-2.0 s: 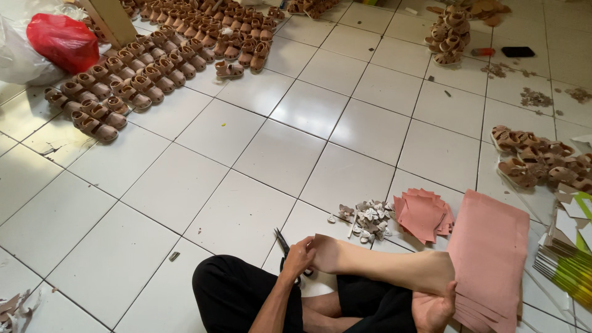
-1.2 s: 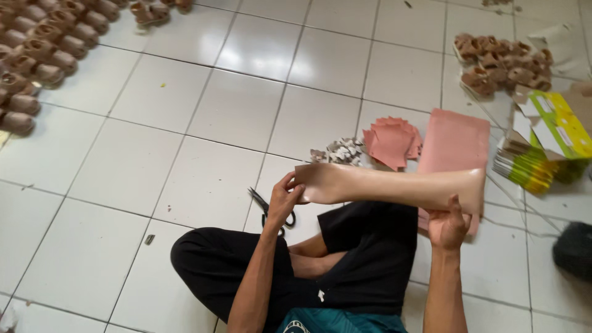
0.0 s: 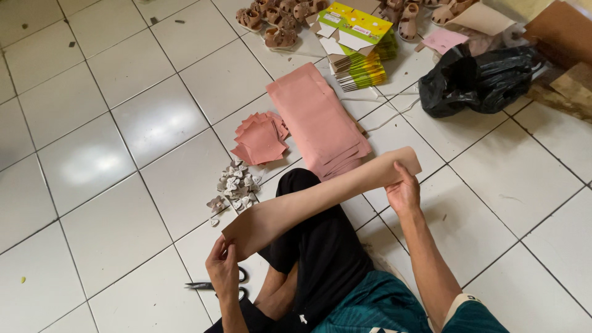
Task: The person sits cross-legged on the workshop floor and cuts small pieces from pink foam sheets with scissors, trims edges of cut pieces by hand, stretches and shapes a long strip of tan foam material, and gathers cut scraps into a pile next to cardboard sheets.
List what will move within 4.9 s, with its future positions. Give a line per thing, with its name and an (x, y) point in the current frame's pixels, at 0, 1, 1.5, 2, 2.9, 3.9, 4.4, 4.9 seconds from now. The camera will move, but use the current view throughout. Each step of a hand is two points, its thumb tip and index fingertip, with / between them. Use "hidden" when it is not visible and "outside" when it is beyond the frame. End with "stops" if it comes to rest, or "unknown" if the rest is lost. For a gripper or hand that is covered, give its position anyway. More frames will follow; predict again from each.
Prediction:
long tan strip of material: (320, 197) (297, 209) (257, 219) (361, 190) (389, 182) (424, 123) (424, 118) (424, 118)
left hand: (231, 244)/(227, 232) (225, 248)/(221, 234) (205, 247)/(177, 230) (374, 239)/(365, 229) (339, 227)/(334, 221) (365, 193)/(359, 187) (355, 203)/(358, 196) (214, 266)/(210, 260)
right hand: (398, 164)/(397, 158) (363, 184)/(390, 167) (296, 226)/(291, 209) (376, 166)/(366, 155) (445, 129)/(457, 115) (398, 144)/(419, 127) (380, 176)/(400, 166) (277, 182)/(282, 162)

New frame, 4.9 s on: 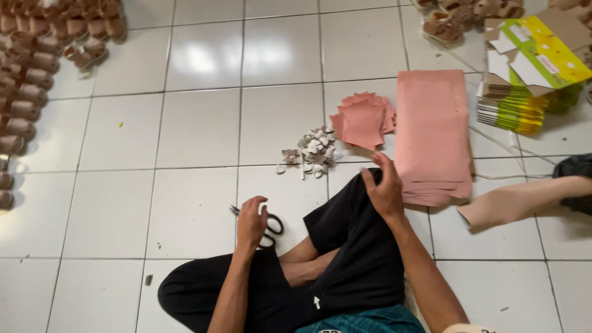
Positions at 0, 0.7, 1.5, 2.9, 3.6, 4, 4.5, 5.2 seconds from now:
pile of small white and brown cutouts: (313, 152) (313, 152) (303, 153) (309, 155) (310, 162) (323, 155) (324, 166) (323, 159)
left hand: (264, 208)/(264, 201) (272, 204)/(269, 199) (283, 189)/(272, 180) (287, 205)/(287, 199) (293, 208)/(293, 203) (293, 207)/(294, 202) (299, 207)/(300, 202) (322, 173)/(317, 164)
right hand: (362, 172)/(378, 155) (317, 145)/(339, 123) (298, 157)/(316, 128) (306, 184)/(329, 139) (310, 187)/(303, 154) (303, 181)/(299, 152) (311, 164)/(317, 142) (323, 181)/(320, 140)

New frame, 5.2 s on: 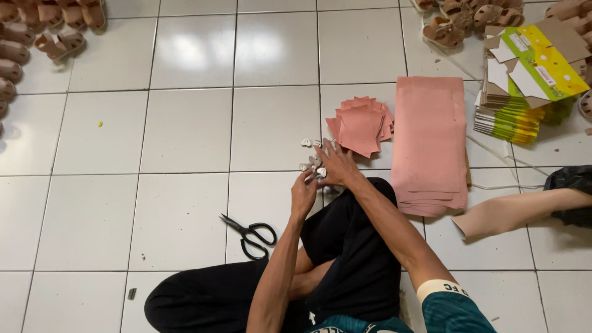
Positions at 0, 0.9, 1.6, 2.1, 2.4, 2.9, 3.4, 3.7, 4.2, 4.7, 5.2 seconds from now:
stack of large pink sheets: (429, 145) (429, 145) (429, 145) (429, 145) (429, 148) (427, 128) (430, 144) (442, 164) (379, 254) (447, 246) (371, 195)
stack of small pink pieces: (361, 126) (359, 129) (358, 108) (357, 98) stops
left hand: (316, 177)/(311, 168) (336, 130)/(329, 131) (333, 111)/(319, 105) (363, 168)/(358, 158) (410, 182)/(390, 172) (390, 151)/(381, 169) (412, 157)/(404, 153) (428, 177)/(425, 165) (338, 296)/(340, 266) (314, 272)/(319, 245) (281, 217)/(276, 200)
right hand: (316, 185)/(314, 143) (364, 133)/(388, 131) (371, 110)/(392, 106) (440, 184)/(473, 183) (440, 193)/(446, 200) (406, 167)/(424, 164) (441, 184)/(432, 191) (475, 199)/(449, 193) (412, 233)/(400, 223) (479, 254)/(510, 231) (419, 186)/(427, 167)

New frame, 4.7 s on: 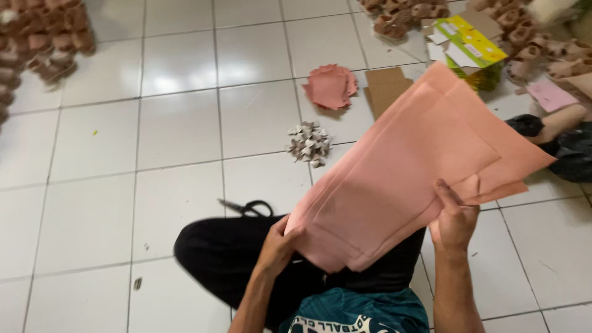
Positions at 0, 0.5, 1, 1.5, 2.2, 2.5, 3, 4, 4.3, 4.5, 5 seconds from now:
stack of large pink sheets: (407, 171) (351, 148) (282, 152) (284, 154) (291, 152) (296, 156) (301, 155) (326, 154) (392, 146) (422, 146) (463, 76)
left hand: (307, 232)/(309, 213) (272, 191)/(265, 178) (244, 187)/(240, 189) (238, 184)/(227, 185) (240, 188)/(235, 186) (239, 189)/(235, 184) (239, 191)/(236, 187) (271, 190)/(265, 190) (329, 149)/(325, 149) (365, 124)/(362, 120) (371, 106)/(363, 99)
right hand: (439, 186)/(458, 165) (386, 148)/(390, 133) (292, 130)/(290, 118) (303, 134)/(302, 122) (314, 137)/(314, 123) (322, 140)/(322, 126) (332, 151)/(334, 137) (373, 158)/(373, 154) (438, 169)/(440, 166) (457, 171)/(460, 168) (440, 137)/(441, 137)

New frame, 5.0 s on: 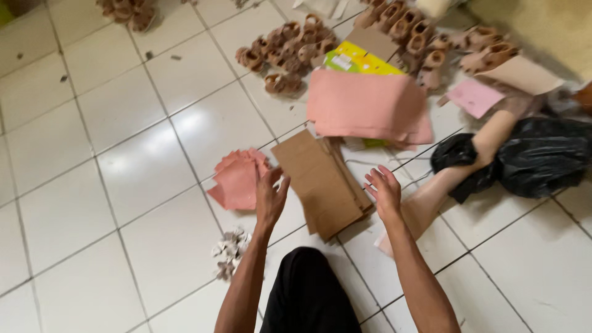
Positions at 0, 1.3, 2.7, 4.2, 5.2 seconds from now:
stack of small pink pieces: (239, 179) (287, 183) (380, 157) stops
pile of small white and brown cutouts: (231, 253) (231, 253) (231, 253) (239, 263) (242, 269)
left hand: (287, 177)/(277, 168) (277, 205)/(277, 203) (312, 245)/(310, 240) (233, 261)/(225, 234) (244, 255)/(244, 242)
right hand: (376, 170)/(379, 165) (299, 194)/(298, 187) (332, 180)/(349, 158) (257, 264)/(250, 214) (249, 240)/(240, 232)

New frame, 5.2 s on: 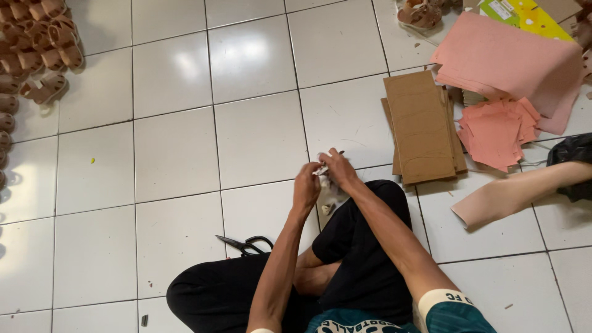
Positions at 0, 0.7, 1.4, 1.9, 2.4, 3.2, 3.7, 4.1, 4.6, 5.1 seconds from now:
pile of small white and brown cutouts: (326, 181) (355, 167) (332, 167) (334, 171) (331, 166) (335, 157) (328, 165) (332, 152) (332, 156) (339, 141)
left hand: (315, 175)/(319, 164) (342, 200)/(353, 179) (324, 168)/(329, 145) (313, 169)/(313, 156) (328, 174)/(322, 159) (309, 177)/(307, 163) (322, 174)/(322, 170) (317, 175)/(315, 162) (319, 167)/(326, 151) (335, 180)/(332, 171)
right hand: (322, 165)/(317, 154) (357, 136)/(361, 136) (328, 161)/(337, 144) (328, 160)/(330, 150) (324, 152)/(336, 140) (334, 152)/(338, 144) (326, 184)/(324, 153) (331, 151)/(333, 141) (326, 159)/(325, 143) (336, 140)/(339, 131)

